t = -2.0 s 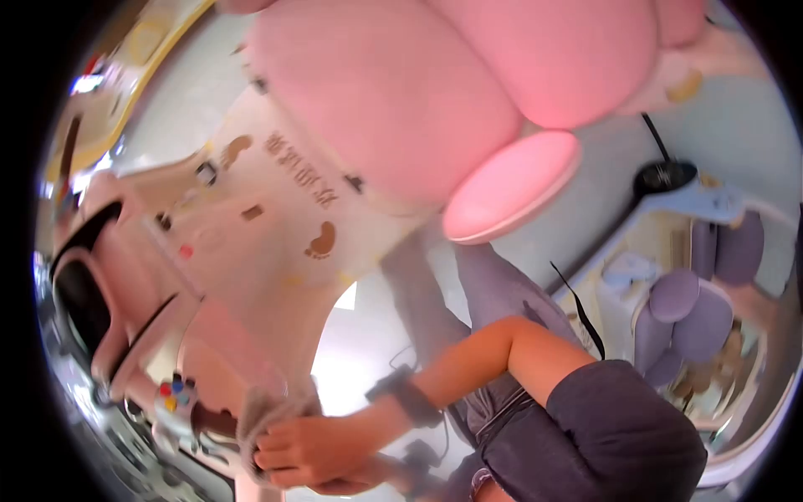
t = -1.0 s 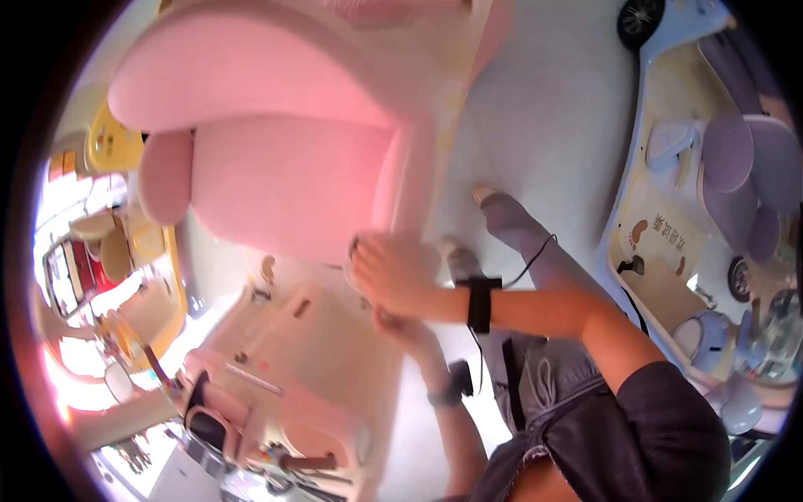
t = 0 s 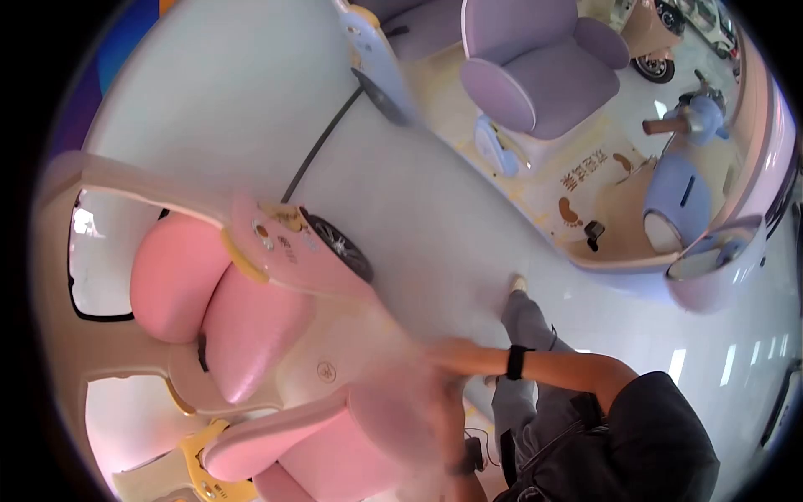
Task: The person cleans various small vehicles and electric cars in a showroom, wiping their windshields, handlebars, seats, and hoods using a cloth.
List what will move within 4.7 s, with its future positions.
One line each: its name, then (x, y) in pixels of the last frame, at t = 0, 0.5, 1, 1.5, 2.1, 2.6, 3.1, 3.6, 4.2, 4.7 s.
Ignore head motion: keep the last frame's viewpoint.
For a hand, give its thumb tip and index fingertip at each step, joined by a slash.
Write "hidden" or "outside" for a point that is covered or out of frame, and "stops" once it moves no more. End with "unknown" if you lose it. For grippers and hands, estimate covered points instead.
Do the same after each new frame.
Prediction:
grey cleaning cloth: (408, 366) (504, 150) (685, 185) (755, 233) (773, 237) (744, 245) (735, 292) (744, 271) (741, 274) (795, 310)
left hand: (447, 390)/(434, 370) (525, 195)/(520, 165) (623, 196)/(639, 175) (709, 285)/(741, 242) (753, 311)/(777, 278) (738, 309)/(743, 302) (748, 356)/(748, 359) (743, 307)/(748, 303) (743, 291)/(742, 292) (795, 303)/(801, 289)
right hand: (436, 369)/(431, 366) (513, 156)/(506, 140) (655, 206)/(679, 181) (743, 268)/(773, 257) (766, 256)/(780, 232) (697, 312)/(719, 287) (720, 321)/(732, 287) (726, 284)/(732, 264) (735, 289)/(744, 272) (788, 316)/(793, 309)

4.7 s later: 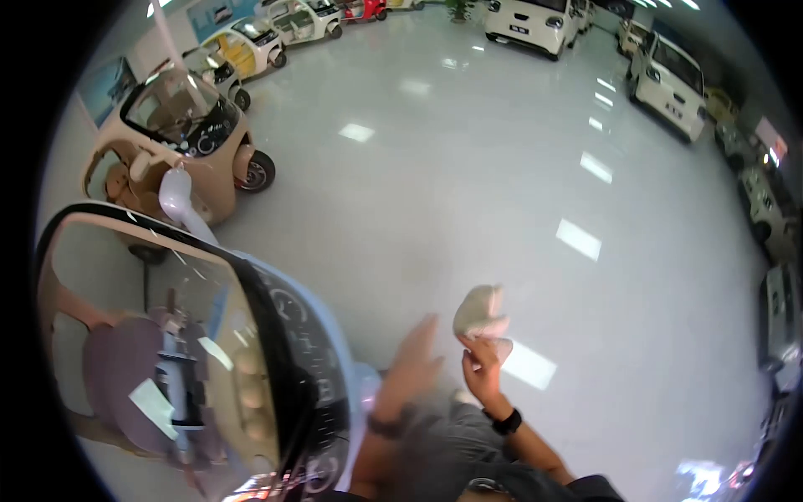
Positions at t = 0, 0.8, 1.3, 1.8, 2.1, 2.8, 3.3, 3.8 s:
grey cleaning cloth: (481, 316) (399, 118) (372, 68) (366, 54) (367, 24) (341, 16) (333, 19) (346, 13)
left hand: (442, 358)/(433, 318) (383, 120)/(384, 117) (364, 66)/(362, 66) (361, 65)/(360, 66) (359, 29)/(360, 28) (337, 20)/(336, 18) (330, 22)/(330, 23) (340, 15)/(340, 16)
right hand: (471, 354)/(465, 340) (416, 126)/(413, 112) (385, 70)/(385, 65) (368, 45)/(366, 45) (374, 21)/(374, 19) (349, 14)/(348, 12) (340, 15)/(337, 15) (350, 10)/(350, 11)

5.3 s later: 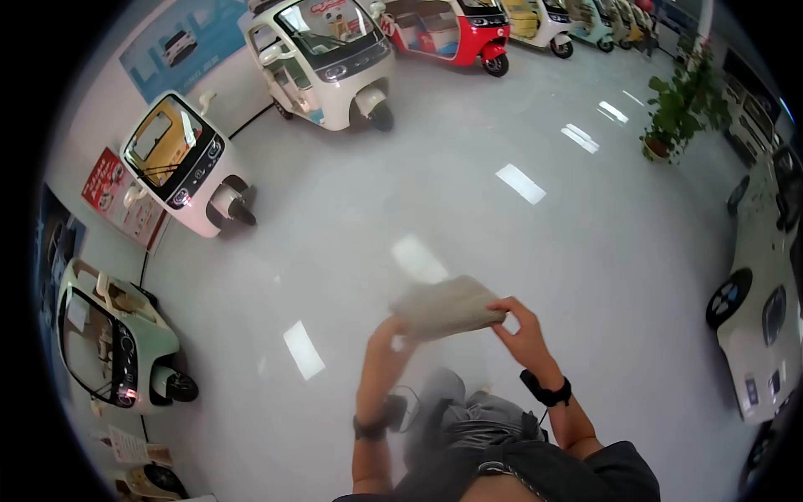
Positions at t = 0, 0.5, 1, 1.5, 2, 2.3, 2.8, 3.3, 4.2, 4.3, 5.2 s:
grey cleaning cloth: (447, 309) (451, 133) (462, 76) (427, 44) (436, 20) (426, 18) (428, 9) (434, 4) outside stops
left hand: (416, 334)/(404, 332) (436, 138)/(429, 141) (450, 70)/(448, 71) (416, 44)/(416, 46) (423, 21)/(423, 21) (416, 19)/(416, 19) (418, 12)/(416, 12) (427, 4)/(425, 3) outside outside outside
right hand: (494, 328)/(492, 311) (475, 144)/(473, 131) (475, 78)/(474, 71) (439, 45)/(432, 41) (443, 22)/(444, 20) (434, 18)/(433, 16) (437, 6)/(436, 5) (442, 5)/(442, 3) outside outside outside

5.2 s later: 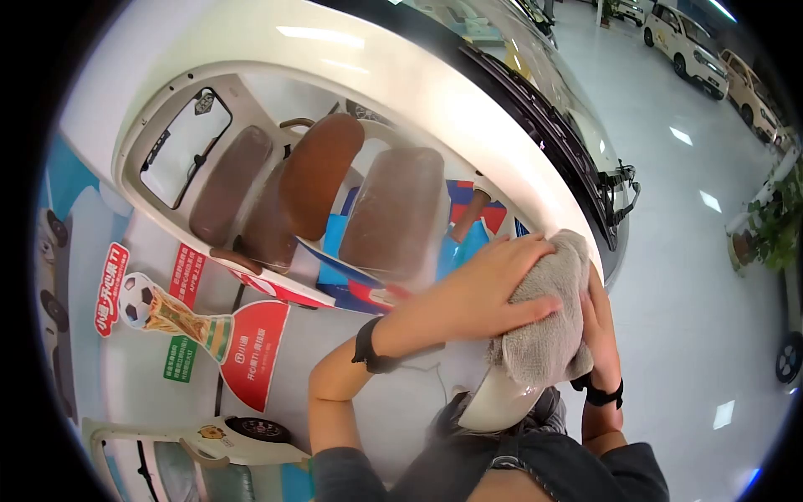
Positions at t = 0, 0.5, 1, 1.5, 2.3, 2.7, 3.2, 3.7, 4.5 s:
grey cleaning cloth: (550, 314) (532, 390) (440, 417) (275, 221) (130, 147) (119, 171) (116, 183) (115, 169) (156, 131)
left hand: (553, 312)/(547, 248) (498, 449)/(522, 397) (399, 446)/(401, 407) (264, 273)/(242, 237) (129, 158)/(120, 151) (119, 179)/(110, 173) (117, 216)/(107, 213) (119, 180)/(107, 173) (141, 105)/(124, 92)
right hand: (575, 293)/(576, 253) (537, 403)/(576, 357) (438, 413)/(487, 392) (294, 235)/(306, 214) (136, 142)/(124, 135) (117, 171)/(108, 163) (116, 186)/(111, 176) (117, 179)/(115, 173) (142, 125)/(130, 116)

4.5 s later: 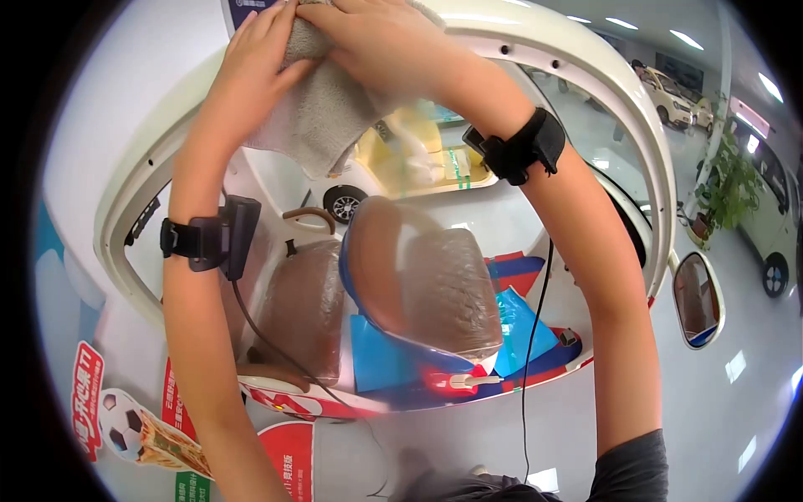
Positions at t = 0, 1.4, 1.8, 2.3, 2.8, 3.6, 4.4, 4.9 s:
grey cleaning cloth: (324, 100) (603, 143) (643, 192) (670, 182) (520, 401) (354, 310) hidden hidden
left hand: (279, 49)/outside (577, 94)/(596, 75) (636, 138)/(649, 125) (661, 162)/(669, 152) (523, 392)/(530, 383) (344, 306)/(352, 293) (347, 297)/(345, 271) (333, 279)/(332, 266)
right hand: (342, 59)/(313, 31) (640, 133)/(646, 105) (654, 170)/(665, 145) (661, 185)/(676, 162) (525, 421)/(523, 395) (359, 319)/(359, 290) (349, 297)/(347, 274) (338, 272)/(354, 249)

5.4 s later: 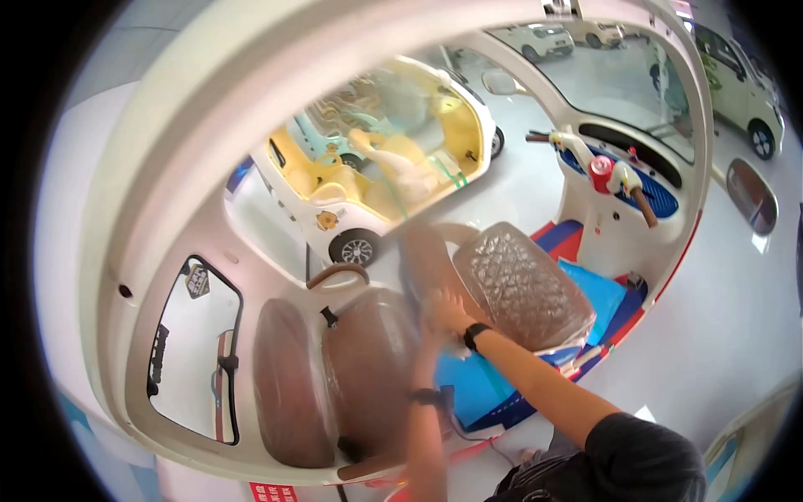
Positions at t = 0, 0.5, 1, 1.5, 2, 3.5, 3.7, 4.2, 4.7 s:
grey cleaning cloth: hidden hidden (518, 427) (544, 427) (672, 428) hidden hidden hidden hidden
left hand: (440, 330)/(420, 316) (465, 340)/(439, 328) (527, 420)/(519, 405) (547, 414)/(545, 396) (676, 416)/(682, 403) unknown
right hand: (429, 315)/(430, 287) (442, 339)/(434, 310) (511, 415)/(510, 402) (538, 405)/(538, 397) (690, 403)/(686, 398) unknown

